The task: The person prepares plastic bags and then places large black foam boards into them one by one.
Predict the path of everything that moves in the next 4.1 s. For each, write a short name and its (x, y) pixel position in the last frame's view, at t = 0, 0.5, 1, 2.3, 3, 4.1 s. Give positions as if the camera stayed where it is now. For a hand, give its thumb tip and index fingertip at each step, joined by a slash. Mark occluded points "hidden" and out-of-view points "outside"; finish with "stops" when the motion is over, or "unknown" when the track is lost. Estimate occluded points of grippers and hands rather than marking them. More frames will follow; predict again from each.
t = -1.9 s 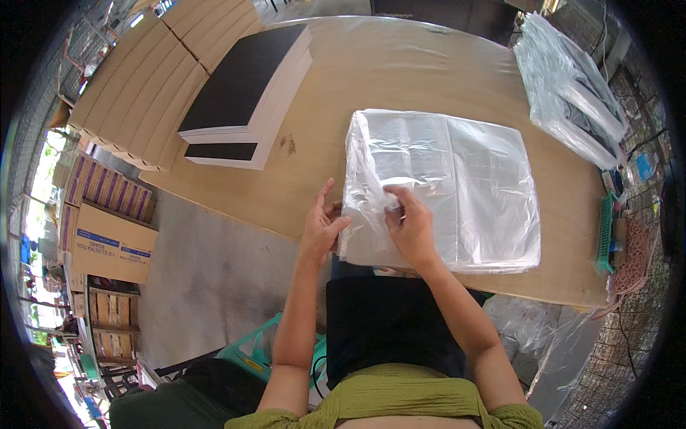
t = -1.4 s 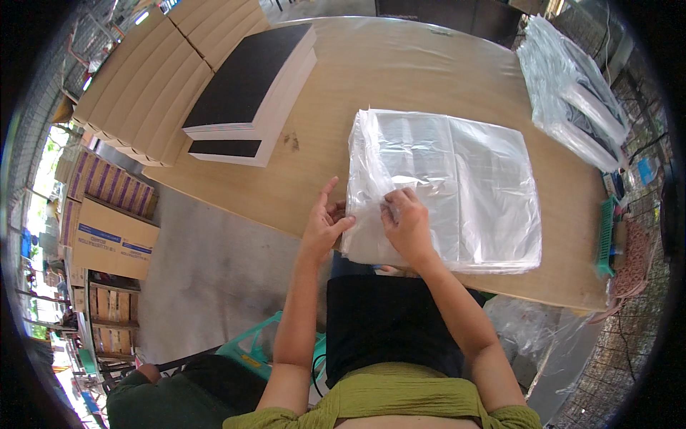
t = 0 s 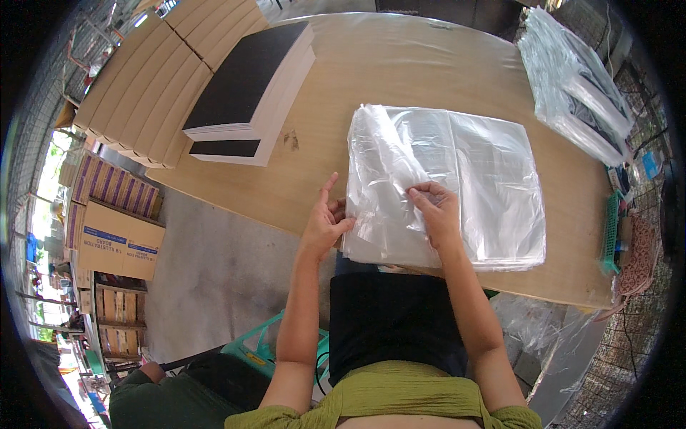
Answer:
left hand: (356, 221)/(336, 175) (357, 224)/(340, 172) (353, 223)/(340, 178) (356, 223)/(360, 197) (353, 223)/(349, 192) (357, 183)/(328, 173)
right hand: (410, 194)/(409, 191) (532, 210)/(533, 199) (523, 224)/(529, 208) (559, 239)/(574, 225) (528, 241)/(549, 220) (536, 185)/(552, 180)

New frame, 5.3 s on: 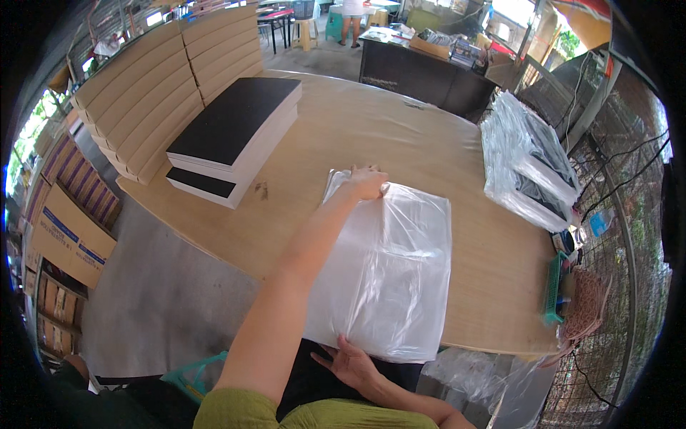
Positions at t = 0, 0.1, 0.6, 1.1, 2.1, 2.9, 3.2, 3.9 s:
stack of clear plastic bags: (384, 268) (381, 269) (371, 264) (357, 266) stops
stack of black foam boards: (236, 120) (236, 120) (236, 120) (236, 120) (241, 122) (277, 124) (266, 124) (286, 174)
left hand: (380, 198)/(382, 182) (378, 194)/(379, 178) (375, 248)/(372, 214) (240, 192)/(220, 178) (166, 141)/(168, 159) (221, 166)/(222, 172) (212, 199)/(228, 199) (205, 201)/(228, 205)
right hand: (340, 335)/(330, 328) (336, 332)/(327, 326) (393, 368)/(382, 344) (348, 271)/(341, 252) (318, 242)/(317, 231) (324, 130)/(326, 134) (294, 133)/(292, 139) (325, 193)/(320, 197)

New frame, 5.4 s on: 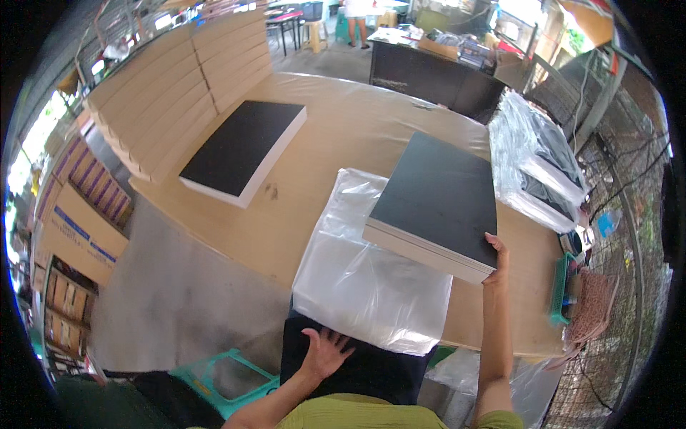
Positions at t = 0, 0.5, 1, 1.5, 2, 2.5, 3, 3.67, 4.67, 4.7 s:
stack of clear plastic bags: (364, 273) (363, 280) (358, 297) (348, 295) (340, 297) (343, 289) (337, 281) (324, 266) stops
stack of black foam boards: (439, 201) (435, 202) (420, 217) (416, 226) (415, 226) (417, 229) stops
left hand: (304, 327)/(337, 320) (354, 323)/(354, 312) (340, 340)/(344, 335) (340, 328)/(347, 330) (339, 211)/(323, 195) (350, 209)/(342, 205) (342, 203)/(332, 198) (330, 205)/(322, 182) (193, 167)/(185, 166) (190, 166)/(183, 165)
right hand: (489, 237)/(481, 235) (486, 237)/(476, 230) (475, 257)/(468, 246) (467, 273)/(460, 262) (466, 269)/(458, 262) (470, 268)/(463, 264) (469, 273)/(460, 267) (553, 267)/(555, 248) (278, 212)/(293, 202) (270, 205)/(287, 200)

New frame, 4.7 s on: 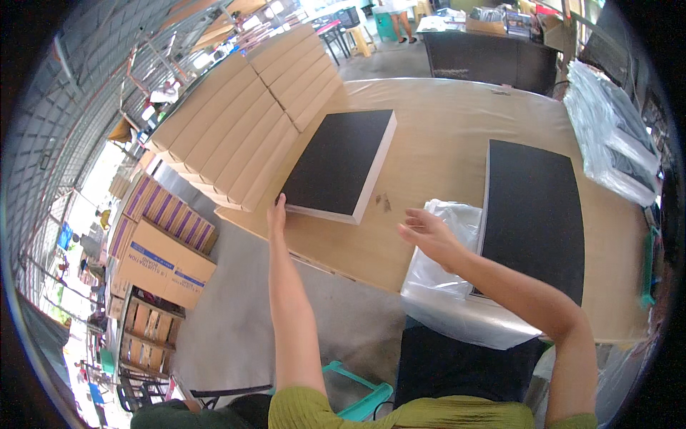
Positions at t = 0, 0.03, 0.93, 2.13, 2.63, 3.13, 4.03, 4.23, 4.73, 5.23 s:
stack of black foam boards: (533, 220) (533, 220) (533, 220) (533, 220) (533, 220) (533, 220) (533, 220) (482, 238) (482, 228) (481, 239)
stack of black foam boards: (340, 163) (336, 161) (336, 198) (391, 288) (550, 243) (544, 242) (532, 245) (536, 240) (535, 222) (533, 234)
left hand: (283, 191)/(272, 191) (279, 191)/(270, 189) (281, 249)/(274, 251) (322, 361)/(319, 346) (503, 284)/(488, 266) (516, 261)/(500, 261) (464, 188)/(473, 189) (471, 197)/(478, 199) (477, 186)/(495, 189) (475, 205)/(485, 200)
right hand: (399, 228)/(408, 214) (388, 220)/(399, 211) (351, 254)/(378, 240) (473, 373)/(472, 336) (589, 334)/(590, 306) (599, 307)/(593, 289) (638, 263)/(617, 257) (608, 251)/(586, 240) (610, 257)/(590, 243) (609, 258)/(590, 243)

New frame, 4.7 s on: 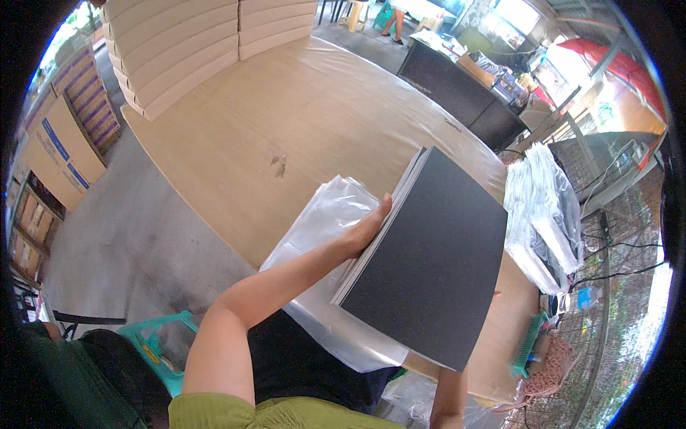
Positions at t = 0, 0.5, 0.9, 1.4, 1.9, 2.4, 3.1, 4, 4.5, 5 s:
stack of clear plastic bags: (322, 247) (322, 247) (320, 265) (311, 282) (312, 294) (339, 305) (329, 282) (330, 293) (335, 310) (379, 356)
stack of black foam boards: (373, 238) (367, 248) (369, 241) (380, 262) (392, 287) (407, 318) (417, 325) (437, 412) stops
stack of black foam boards: (431, 257) (423, 268) (428, 267) (418, 261) (424, 262) (439, 240) (455, 250) (480, 314) stops
left hand: (387, 196)/(402, 208) (376, 213)/(387, 213) (357, 237)/(356, 209) (359, 226)/(354, 217) (372, 217)/(364, 213) (379, 197)/(373, 191) (229, 234)/(207, 215) (288, 317)/(293, 304) (290, 331)/(294, 315) (258, 365)/(264, 359)
right hand: (496, 323)/(479, 301) (493, 323)/(478, 300) (493, 338)/(482, 311) (411, 374)/(431, 353) (427, 349)/(439, 341) (444, 322)/(453, 312) (448, 323)/(460, 314) (375, 353)/(371, 343) (366, 367)/(365, 359) (348, 387)/(356, 378)

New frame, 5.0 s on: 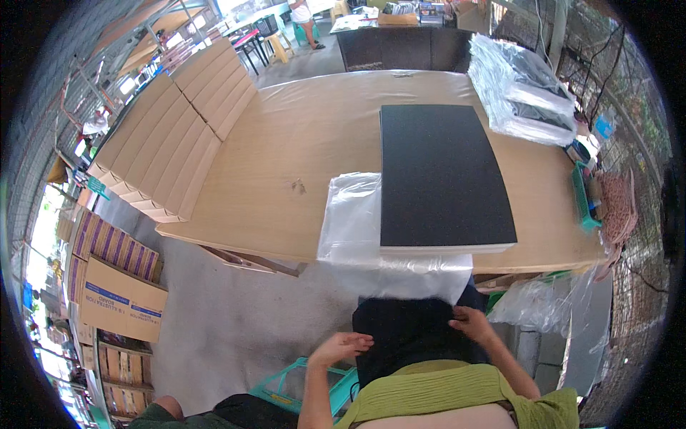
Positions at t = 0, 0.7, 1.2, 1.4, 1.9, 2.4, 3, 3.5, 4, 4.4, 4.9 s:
stack of clear plastic bags: (370, 249) (370, 249) (370, 249) (370, 249) (370, 249) (370, 249) (384, 250) (387, 241) (378, 243) (370, 241) (359, 245)
stack of black foam boards: (445, 252) (445, 252) (440, 250) (438, 249) (436, 248) (362, 174) (362, 174) (362, 174) (362, 174) (362, 174) hidden
stack of black foam boards: (444, 174) (444, 174) (449, 170) (438, 169) (445, 166) (428, 164) stops
left hand: (365, 342)/(370, 338) (312, 209)/(295, 194) (381, 126)/(375, 127) (366, 136)/(372, 146) (379, 145)/(393, 155) (343, 232)/(325, 228) (353, 203)/(340, 202) (345, 211)/(336, 210) (331, 235)/(319, 233) (318, 218)/(315, 210) (324, 196)/(315, 192)
right hand: (451, 322)/(455, 313) (525, 293)/(529, 273) (489, 134)/(466, 134) (478, 132)/(449, 136) (487, 136)/(460, 138) (532, 260)/(519, 252) (369, 212)/(372, 201) (386, 210)/(382, 198) (364, 205)/(359, 194) (434, 237)/(426, 216) (422, 225)/(414, 208)

